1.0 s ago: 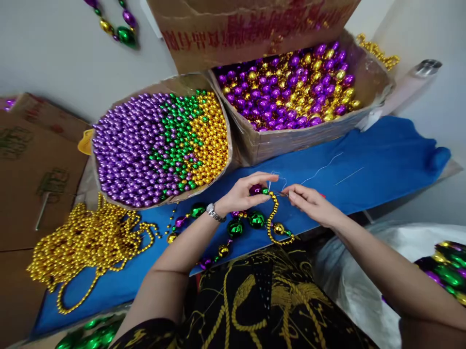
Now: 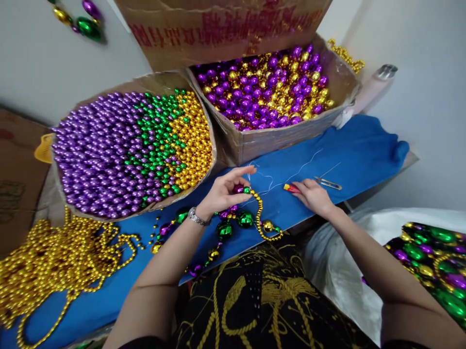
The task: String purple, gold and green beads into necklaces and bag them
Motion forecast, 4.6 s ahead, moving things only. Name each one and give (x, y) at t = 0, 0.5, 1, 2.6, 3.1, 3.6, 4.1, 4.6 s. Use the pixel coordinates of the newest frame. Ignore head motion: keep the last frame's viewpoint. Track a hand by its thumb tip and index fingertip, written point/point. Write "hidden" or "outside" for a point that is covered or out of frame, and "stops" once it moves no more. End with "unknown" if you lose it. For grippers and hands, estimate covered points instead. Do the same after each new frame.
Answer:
red and yellow lighter: (293, 190) (271, 182) (268, 181) (298, 192) stops
long white thread: (300, 170) (300, 170) (300, 170) (300, 170) (300, 170) (294, 197) (277, 188) (240, 186)
right hand: (293, 191)/(292, 185) (272, 184)/(264, 182) (259, 183)/(265, 188) unknown

